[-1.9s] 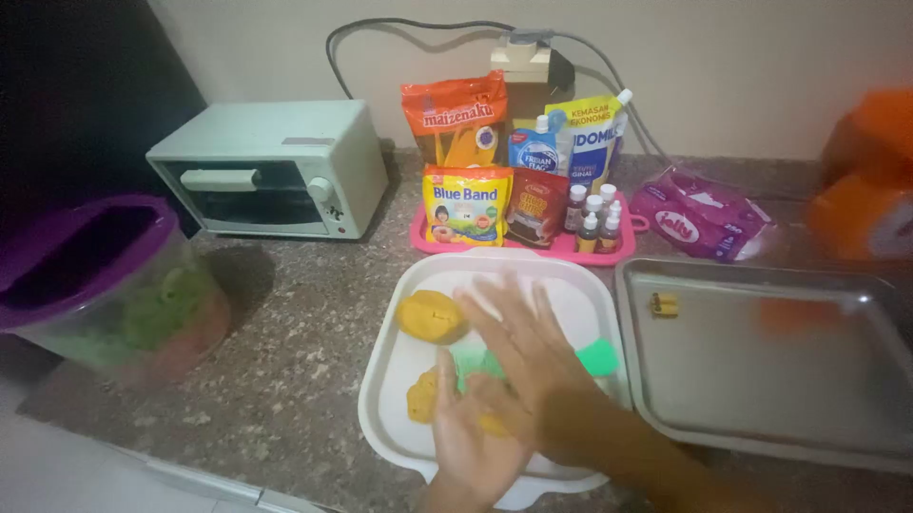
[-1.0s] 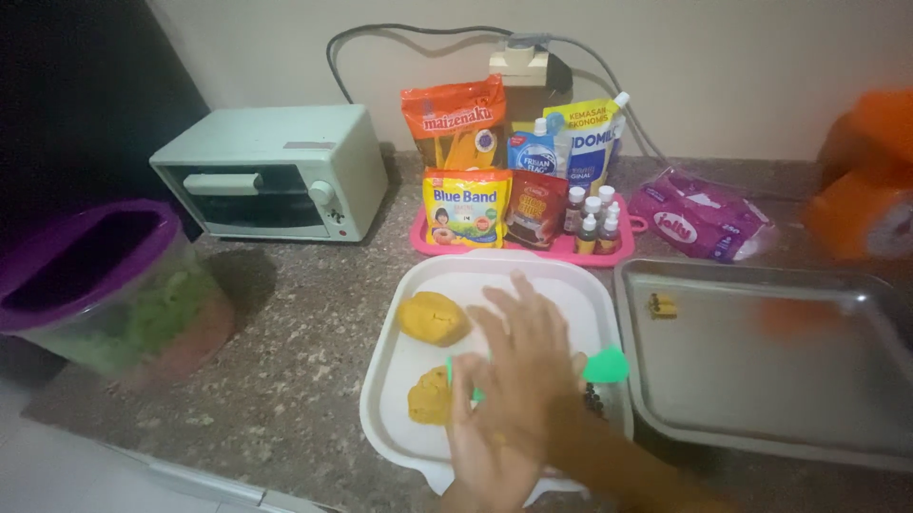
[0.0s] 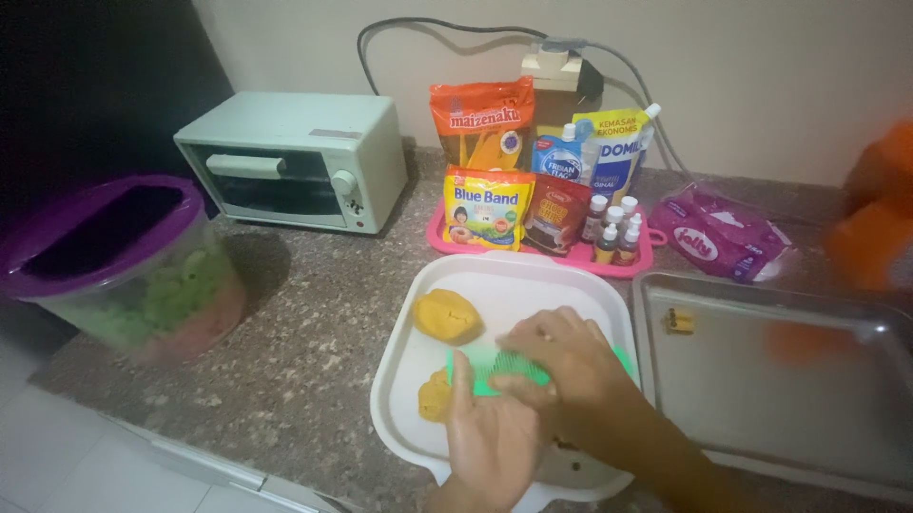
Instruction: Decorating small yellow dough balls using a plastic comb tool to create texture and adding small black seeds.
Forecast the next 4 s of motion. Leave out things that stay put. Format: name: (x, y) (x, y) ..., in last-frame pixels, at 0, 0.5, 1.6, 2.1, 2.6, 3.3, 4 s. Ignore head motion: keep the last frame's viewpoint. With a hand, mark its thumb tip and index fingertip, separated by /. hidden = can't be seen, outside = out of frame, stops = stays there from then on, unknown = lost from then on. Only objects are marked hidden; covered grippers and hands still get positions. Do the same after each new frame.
green plastic comb: (525, 370) (580, 406) (524, 374) (561, 397) (571, 413) (507, 367) (501, 360)
small yellow dough piece: hidden hidden (494, 362) (522, 375) (549, 387) (486, 350) (476, 347)
left hand: (456, 353)/(512, 328) (516, 375)/(555, 324) (458, 350)/(514, 330) (505, 372)/(542, 349) (532, 375)/(590, 360) (461, 343)/(521, 332) (454, 343)/(498, 313)
right hand: (497, 381)/(501, 351) (537, 320)/(525, 295) (496, 364)/(490, 362) (524, 344)/(500, 319) (540, 311)/(530, 307) (503, 370)/(496, 349) (553, 344)/(539, 350)

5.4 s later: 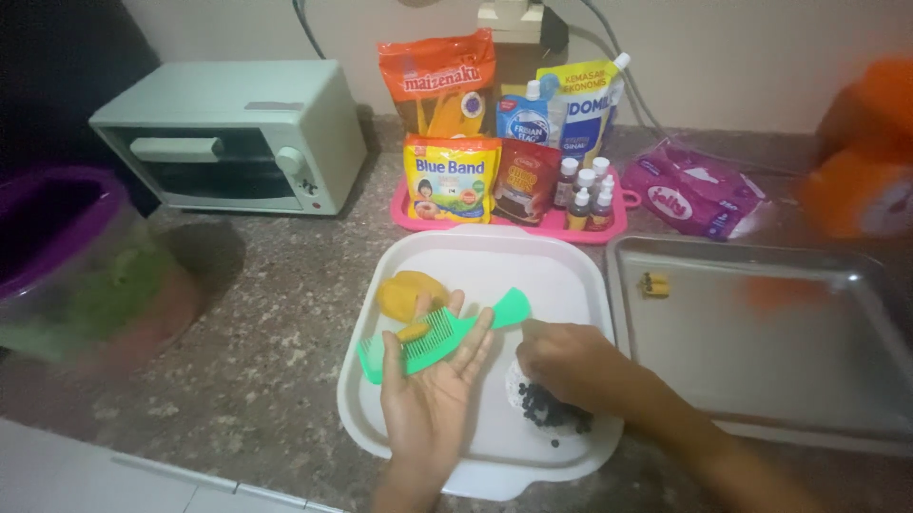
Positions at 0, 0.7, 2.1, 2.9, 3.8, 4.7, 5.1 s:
green plastic comb: (444, 336) (512, 375) (452, 338) (442, 339) stops
small yellow dough piece: (412, 332) (482, 360) (420, 328) (411, 333) stops
small white dish of black seeds: (549, 398) (549, 398) (549, 398) (549, 398) (549, 398) (551, 380) (550, 348)
left hand: (386, 332)/(427, 293) (461, 351)/(506, 329) (397, 329)/(442, 296) (387, 335)/(427, 299) stops
right hand: (539, 360)/(557, 377) (498, 356)/(496, 363) (533, 367)/(547, 381) (529, 378)/(531, 384) (535, 363)/(551, 382) (556, 322)/(549, 343) (573, 299)/(563, 310)

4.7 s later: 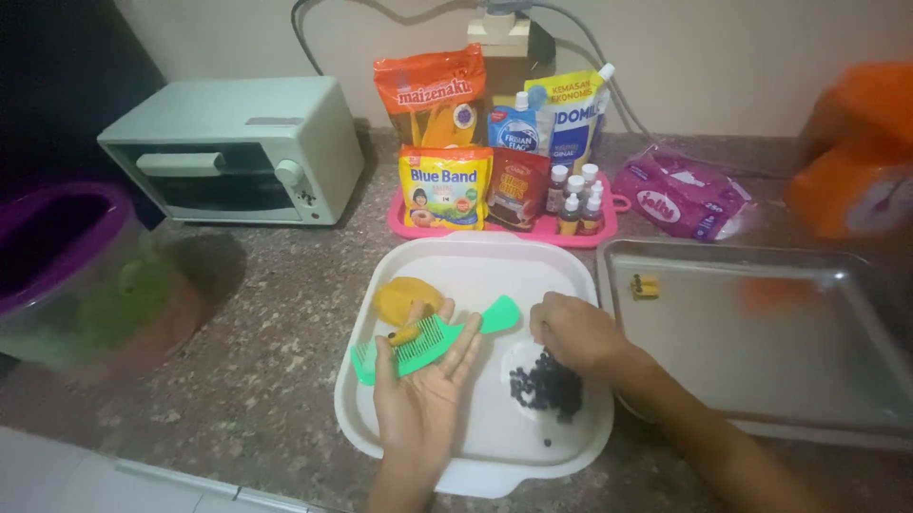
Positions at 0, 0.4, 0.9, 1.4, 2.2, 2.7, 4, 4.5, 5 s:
green plastic comb: (435, 341) (434, 341) (436, 342) (441, 342) (540, 322) (538, 325) (539, 331) (543, 334) (559, 335)
small yellow dough piece: (404, 335) (403, 335) (403, 337) (408, 337) (522, 305) hidden (522, 310) (540, 309) (647, 287)
small white dish of black seeds: (544, 380) (542, 349) (552, 332) stops
left hand: (378, 336)/(421, 303) (377, 336)/(421, 303) (379, 336)/(420, 303) (386, 337)/(425, 305) (503, 298)/(532, 305) (501, 301)/(531, 300) (495, 302)/(542, 303) (502, 303)/(555, 294) (505, 307)/(556, 294)
right hand: (550, 325)/(543, 345) (565, 301)/(556, 312) (549, 413)/(553, 421) (529, 393)/(525, 384) (535, 304)/(532, 307) (534, 303)/(528, 321) (518, 308)/(515, 300) (532, 312)/(536, 308) (672, 282)/(659, 291)

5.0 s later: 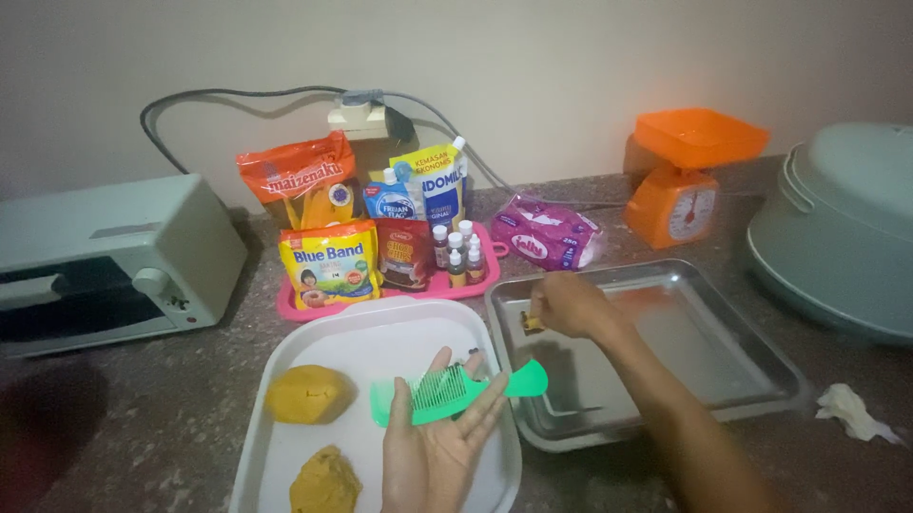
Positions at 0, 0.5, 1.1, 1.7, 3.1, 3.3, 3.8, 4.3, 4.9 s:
green plastic comb: (456, 393) (458, 395) (462, 394) (460, 394) (251, 395) (254, 397) (273, 392) stops
left hand: (399, 379)/(448, 353) (400, 377)/(451, 352) (408, 376)/(455, 355) (406, 375)/(454, 353) (175, 416)/(231, 360) (177, 416)/(236, 359) (204, 405)/(257, 356) (218, 402)/(263, 359) (211, 402)/(262, 355)
right hand: (552, 314)/(544, 325) (560, 320)/(544, 330) (553, 322)/(543, 324) (530, 298)/(533, 313) (341, 509)/(342, 494) (332, 510)/(327, 487) (353, 483)/(353, 484) (347, 462)/(343, 473) (363, 490)/(348, 501)

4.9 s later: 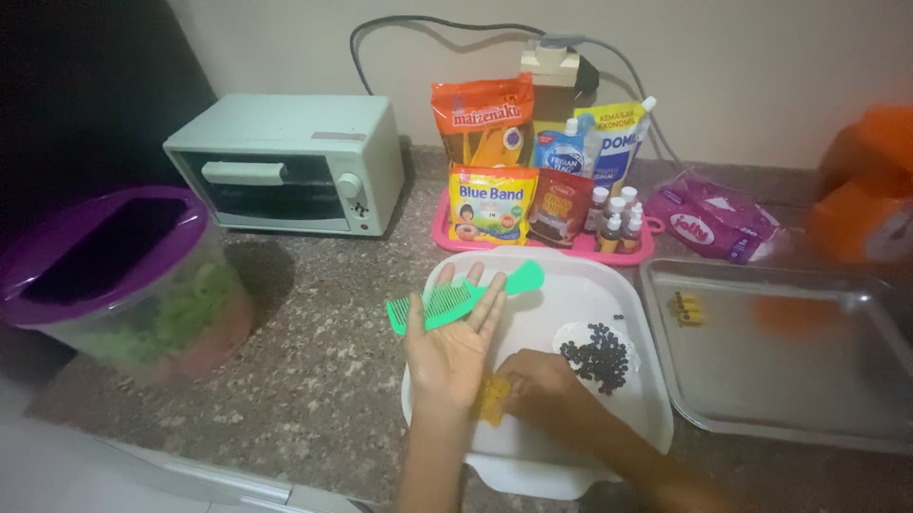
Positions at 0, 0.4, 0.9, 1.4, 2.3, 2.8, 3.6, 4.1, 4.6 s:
green plastic comb: (464, 298) (462, 299) (468, 299) (467, 300) (498, 309) (546, 318) (601, 329) (532, 320) (531, 324)
left hand: (413, 292)/(451, 264) (414, 292)/(451, 266) (418, 291)/(455, 265) (417, 293)/(455, 267) (456, 290)/(495, 273) (493, 341)/(525, 279) (516, 349)/(508, 272) (497, 301)/(538, 281) (479, 309)/(522, 284)
right hand: (511, 404)/(498, 408) (520, 376)/(509, 385) (507, 368)/(495, 370) (520, 379)/(508, 404) (485, 364)/(493, 360) (501, 316)/(485, 283) (519, 367)/(491, 279) (467, 428)/(452, 344) (512, 350)/(489, 274)

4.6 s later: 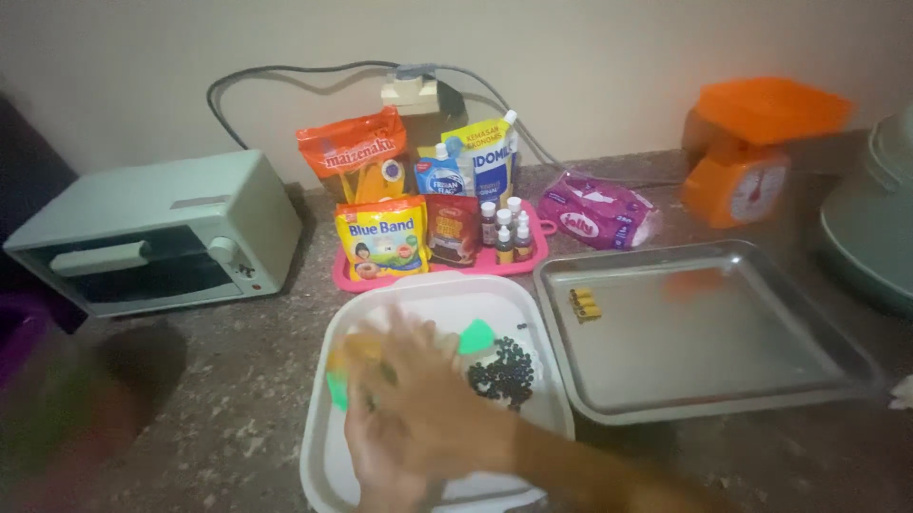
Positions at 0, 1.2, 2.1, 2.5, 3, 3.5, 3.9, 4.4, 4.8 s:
green plastic comb: (414, 363) (404, 374) (389, 365) (387, 360) (392, 361) (401, 362) (403, 361) (436, 372) (407, 370)
small yellow dough piece: hidden (413, 414) (386, 414) (373, 414) (379, 429) (388, 423) hidden hidden hidden
left hand: (353, 362)/(401, 324) (362, 365)/(403, 331) (325, 373)/(371, 329) (326, 372)/(371, 328) (333, 365)/(379, 322) (344, 362)/(392, 320) (343, 363)/(392, 323) (332, 489)/(312, 377) (342, 367)/(399, 306)
right hand: (359, 411)/(336, 332) (389, 377)/(367, 376) (369, 437)/(370, 441) (372, 397)/(367, 401) (375, 432)/(389, 439) (380, 407)/(396, 411) (378, 426)/(390, 441) (357, 400)/(345, 313) (404, 385)/(358, 316)

